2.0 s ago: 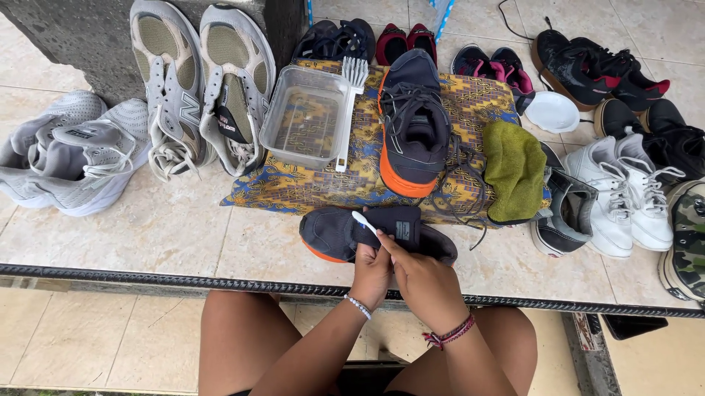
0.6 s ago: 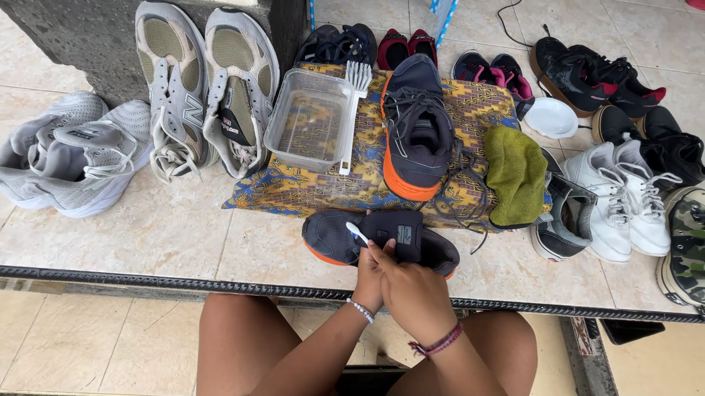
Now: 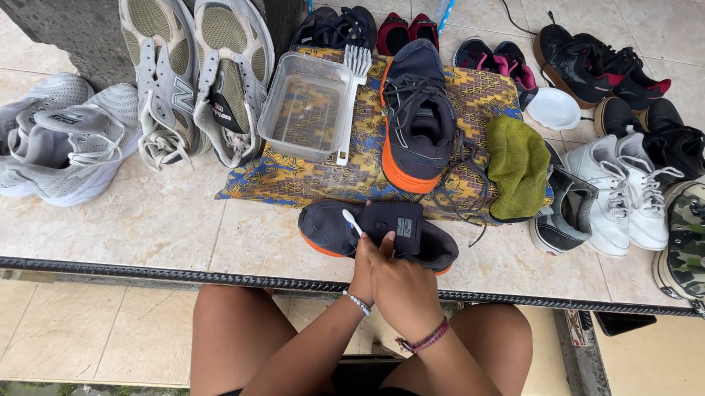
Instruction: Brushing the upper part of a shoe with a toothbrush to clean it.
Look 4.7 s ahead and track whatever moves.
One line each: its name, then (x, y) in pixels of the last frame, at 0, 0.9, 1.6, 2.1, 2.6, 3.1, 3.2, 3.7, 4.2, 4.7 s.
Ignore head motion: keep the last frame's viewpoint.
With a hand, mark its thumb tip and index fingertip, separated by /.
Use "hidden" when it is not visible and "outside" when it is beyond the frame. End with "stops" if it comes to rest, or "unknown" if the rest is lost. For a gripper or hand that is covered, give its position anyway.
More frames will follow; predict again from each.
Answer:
white and purple toothbrush: (362, 235) (367, 243) (418, 245) (422, 245) (400, 241) (390, 235) (396, 241) (399, 235) (375, 248) (373, 190)
left hand: (394, 231)/(379, 204) (394, 229)/(398, 220) (389, 231)/(373, 203) (396, 234)/(369, 203) (380, 230)/(380, 217) (387, 229)/(382, 248) (384, 229)/(389, 224) (382, 226)/(382, 203) (387, 227)/(378, 205) (384, 231)/(399, 224)
right hand: (386, 273)/(365, 239) (390, 278)/(367, 245) (434, 271)/(415, 242) (437, 274)/(422, 244) (410, 268)/(399, 239) (397, 262)/(390, 233) (403, 264)/(395, 238) (411, 256)/(406, 236) (396, 275)/(384, 233) (392, 212)/(383, 197)

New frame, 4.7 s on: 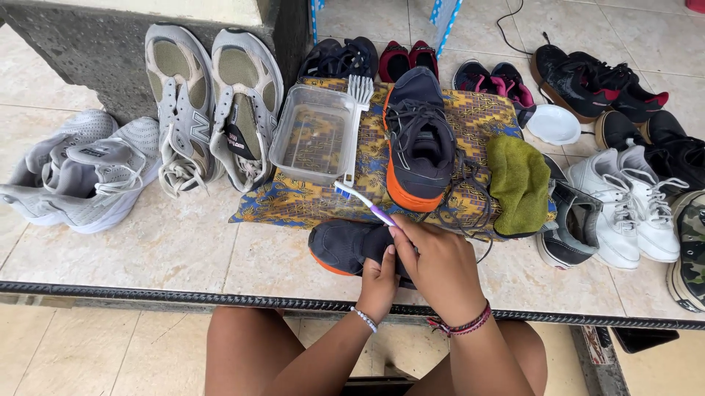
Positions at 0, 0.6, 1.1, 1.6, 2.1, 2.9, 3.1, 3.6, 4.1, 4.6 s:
white and purple toothbrush: (378, 211) (340, 163) (397, 230) (393, 268) (386, 264) (387, 257) (408, 237) (392, 243) (371, 246) (369, 250)
left hand: (391, 249)/(406, 242) (388, 244)/(395, 228) (392, 244)/(387, 222) (389, 235)/(405, 230) (390, 239)/(405, 233) (391, 243)/(400, 229) (391, 254)/(400, 243) (389, 240)/(403, 231) (393, 248)/(404, 240) (396, 247)/(386, 269)
right hand: (396, 231)/(388, 217) (354, 180)/(348, 166) (423, 248)/(400, 225) (410, 272)/(398, 268) (404, 269)/(390, 267) (405, 264)/(394, 259) (425, 246)/(412, 241) (410, 254)/(399, 249) (385, 258)/(378, 251) (381, 265)/(376, 259)

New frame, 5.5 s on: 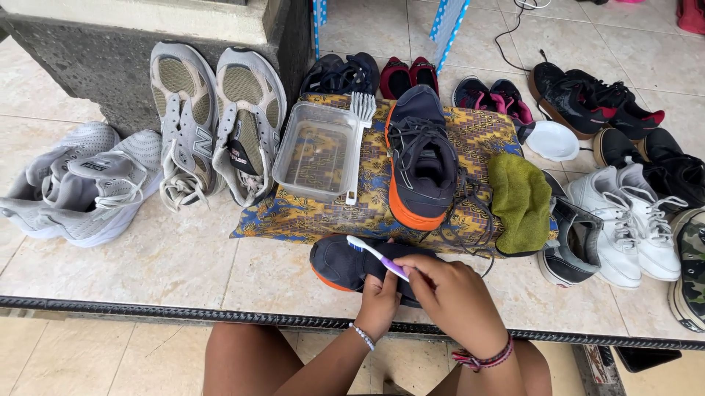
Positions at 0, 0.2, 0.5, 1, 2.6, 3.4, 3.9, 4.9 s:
white and purple toothbrush: (387, 262) (381, 210) (353, 184) (371, 206) (359, 263) (375, 276) (379, 266) (372, 268)
left hand: (395, 265)/(394, 243) (394, 263)/(401, 250) (394, 262)/(402, 263) (394, 262)/(401, 255) (370, 273)/(381, 251) (401, 267)/(391, 240) (401, 273)/(388, 260) (398, 266)/(380, 280)
right hand: (412, 274)/(396, 264) (397, 231)/(392, 213) (357, 194)/(359, 189) (386, 222)/(366, 199) (372, 281)/(370, 269) (391, 287)/(390, 287) (390, 280)/(393, 272) (386, 286)/(380, 286)

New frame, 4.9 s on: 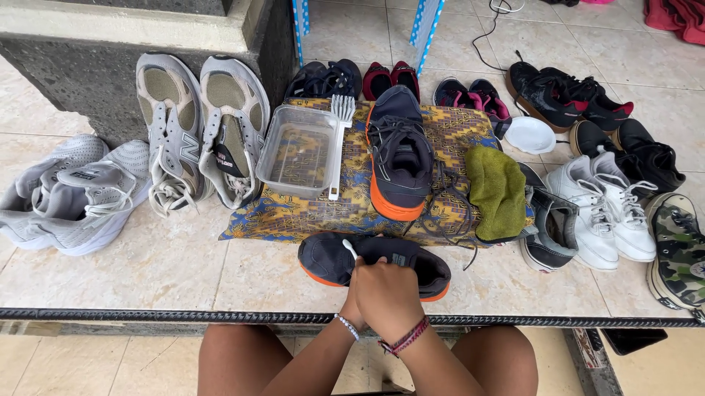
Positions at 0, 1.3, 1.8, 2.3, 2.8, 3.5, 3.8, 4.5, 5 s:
white and purple toothbrush: (357, 259) (335, 252) (334, 256) (342, 245) (332, 241) (327, 181) (313, 173) (348, 259) (356, 255)
left hand: (383, 257)/(367, 272) (387, 262)/(377, 276) (377, 260)/(365, 266) (360, 257)/(356, 247) (362, 258)/(369, 260) (379, 253)/(380, 232) (372, 251)/(382, 242) (381, 257)/(381, 278) (378, 269)/(392, 269)
right hand: (370, 275)/(365, 276) (339, 283)/(324, 265) (346, 283)/(332, 266) (342, 274)/(329, 256) (322, 269)/(311, 253) (342, 192)/(335, 185) (324, 175)/(330, 192) (367, 266)/(355, 258) (372, 262)/(365, 265)

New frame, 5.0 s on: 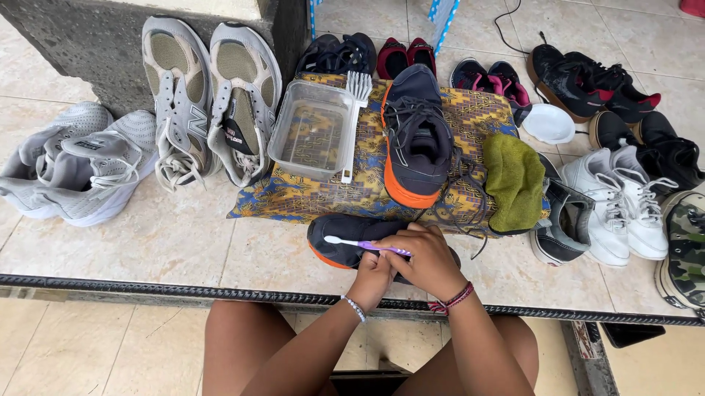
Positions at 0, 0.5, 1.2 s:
left hand: (384, 256)/(398, 257) (372, 262)/(378, 277) (320, 231)/(329, 216)
right hand: (383, 251)/(376, 254) (383, 247)/(372, 244) (384, 251)/(363, 239)

